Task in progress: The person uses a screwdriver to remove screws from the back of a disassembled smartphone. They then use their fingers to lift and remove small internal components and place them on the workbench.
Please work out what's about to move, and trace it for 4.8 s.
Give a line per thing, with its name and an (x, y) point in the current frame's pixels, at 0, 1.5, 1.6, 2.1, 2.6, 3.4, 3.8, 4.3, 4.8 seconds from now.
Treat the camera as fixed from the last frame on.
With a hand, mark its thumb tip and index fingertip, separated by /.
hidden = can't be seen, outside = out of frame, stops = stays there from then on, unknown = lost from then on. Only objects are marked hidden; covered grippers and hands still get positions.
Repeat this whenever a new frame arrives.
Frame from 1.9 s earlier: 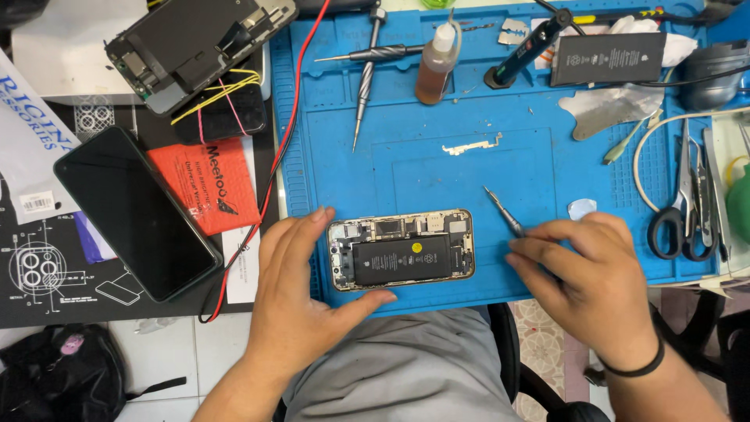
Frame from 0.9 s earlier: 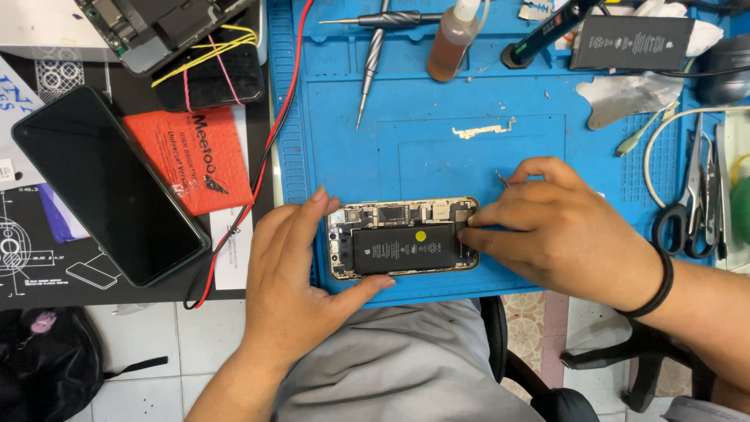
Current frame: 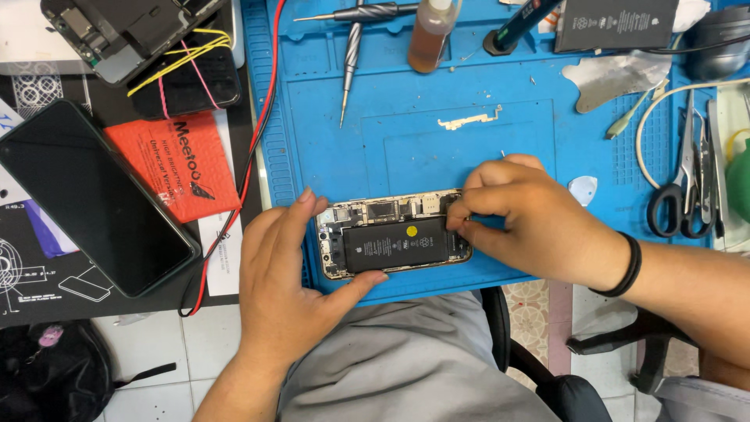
left hand: (377, 276)/(307, 190) (379, 275)/(320, 197) stops
right hand: (463, 233)/(453, 226) (459, 235)/(461, 226) (460, 235)/(463, 225) (462, 242)/(457, 225) (461, 234)/(459, 225) (474, 236)/(455, 222) (480, 237)/(452, 219) (480, 243)/(452, 221) (471, 237)/(448, 232)

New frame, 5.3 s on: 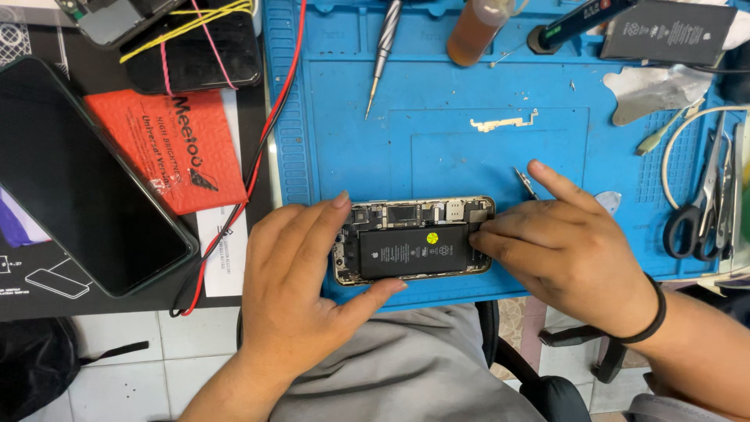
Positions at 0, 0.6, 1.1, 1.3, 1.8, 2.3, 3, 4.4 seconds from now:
left hand: (394, 286)/(340, 199) (395, 288)/(340, 203) (393, 286)/(340, 199) (393, 286)/(342, 199) (392, 285)/(341, 199) (395, 288)/(345, 201) (394, 285)/(346, 204) (393, 283)/(347, 213)
right hand: (501, 250)/(476, 243) (491, 247)/(483, 240) (488, 258)/(492, 234) (484, 255)/(490, 231) (482, 247)/(488, 226) (479, 247)/(487, 227) (484, 253)/(492, 234) (484, 263)/(475, 248)

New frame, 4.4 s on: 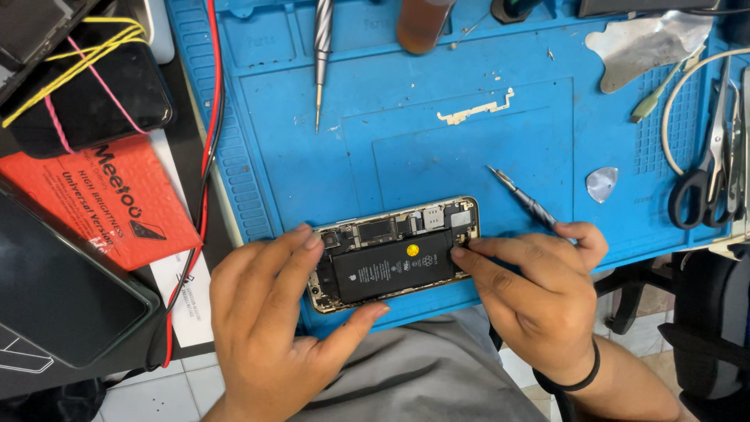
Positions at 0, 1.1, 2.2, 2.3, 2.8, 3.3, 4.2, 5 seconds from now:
small black phone component: hidden hidden hidden hidden hidden (481, 250) (478, 218) (457, 138)
left hand: (376, 303)/(311, 241) (376, 303)/(316, 245) (384, 300)/(329, 248) (384, 299)/(329, 249) (377, 302)/(326, 256) (374, 302)/(326, 258) (380, 300)/(326, 243) (379, 301)/(325, 243)
right hand: (474, 268)/(461, 255) (474, 264)/(470, 253) (469, 282)/(462, 276) (468, 282)/(463, 276) (465, 282)/(465, 275) (480, 260)/(505, 248) (489, 225)/(503, 191) (478, 128)/(486, 99)

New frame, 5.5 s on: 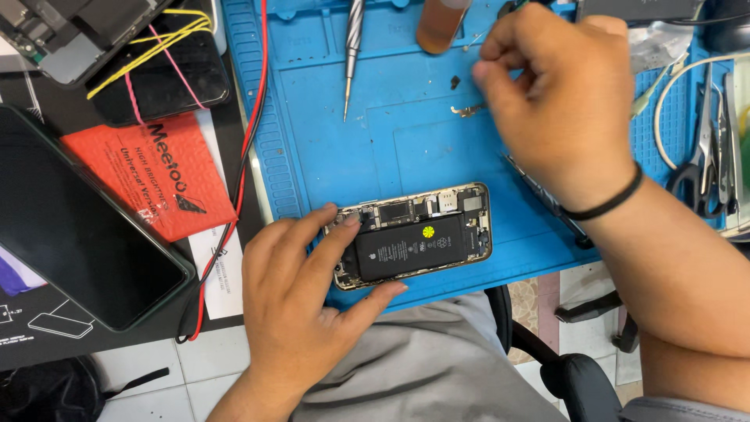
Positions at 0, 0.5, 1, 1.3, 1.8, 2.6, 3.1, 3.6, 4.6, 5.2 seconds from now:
silver precision screwdriver with black cap: (546, 202) (541, 202) (578, 233) (547, 234) (527, 234) (497, 227) (503, 225) (606, 221) (585, 196) (582, 200)
left hand: (395, 286)/(349, 222) (398, 289)/(351, 218) (398, 283)/(348, 215) (396, 284)/(348, 214) (397, 284)/(347, 213) (398, 285)/(346, 214) (398, 283)/(349, 214) (399, 291)/(354, 227) (455, 114)/(459, 75) (466, 67)/(468, 35)
right hand: (491, 69)/(501, 59) (554, 236)/(567, 206) (618, 255)/(616, 224) (579, 251)/(576, 223) (567, 277)/(556, 235) (566, 274)/(516, 213) (558, 273)/(518, 217) (617, 260)/(615, 237) (584, 208)/(602, 191) (589, 210)/(606, 197)

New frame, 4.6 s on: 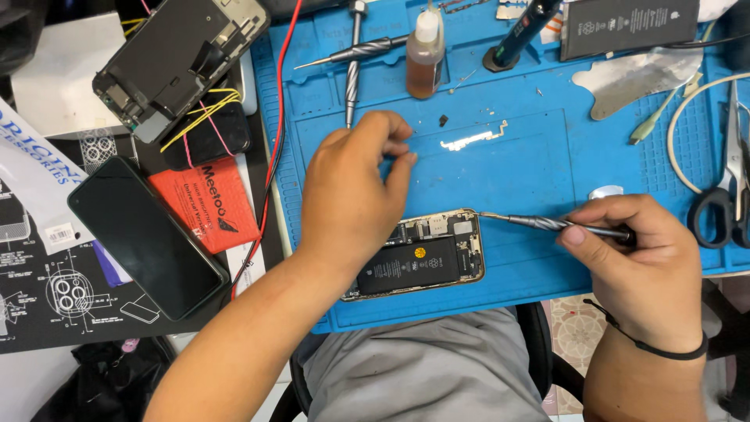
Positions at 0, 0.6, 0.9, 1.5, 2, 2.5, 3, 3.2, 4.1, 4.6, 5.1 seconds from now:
silver precision screwdriver with black cap: (555, 224) (555, 227) (566, 218) (563, 216) (570, 214) (573, 215) (572, 216) (577, 213) (497, 201) stops
left hand: (408, 160)/(402, 131) (407, 125)/(401, 104) (436, 217)/(432, 196) (454, 258)/(469, 248) (477, 274)/(480, 269) (468, 260)/(476, 250) (367, 154)/(377, 139) (367, 162)/(372, 147) (389, 303)/(317, 226) (385, 297)/(323, 225) (388, 295)/(327, 224)
right hand: (565, 236)/(580, 220) (570, 238)/(586, 224) (585, 230)/(601, 221) (582, 227)/(600, 220) (590, 225)/(607, 218) (592, 227)/(610, 221) (594, 227)/(611, 218) (594, 222)/(612, 212) (501, 265)/(468, 247) (485, 264)/(453, 241) (486, 264)/(456, 242)

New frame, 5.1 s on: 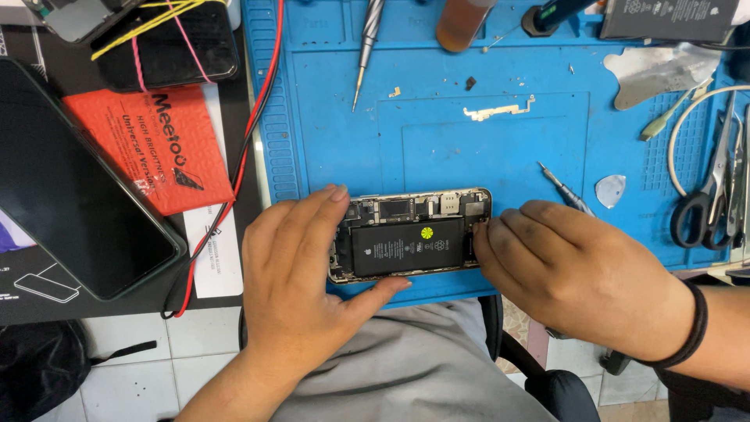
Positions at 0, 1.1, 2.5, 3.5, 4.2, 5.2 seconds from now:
silver precision screwdriver with black cap: (570, 196) (570, 196) (570, 196) (570, 196) (570, 196) (588, 280)
left hand: (398, 283)/(339, 192) (397, 285)/(340, 197) (400, 288)/(348, 199) (395, 287)/(343, 203) (391, 288)/(344, 201) (408, 293)/(365, 212)
right hand: (515, 256)/(485, 227) (497, 254)/(485, 229) (514, 244)/(492, 225) (508, 264)/(475, 235) (504, 256)/(503, 227) (602, 298)/(606, 274)

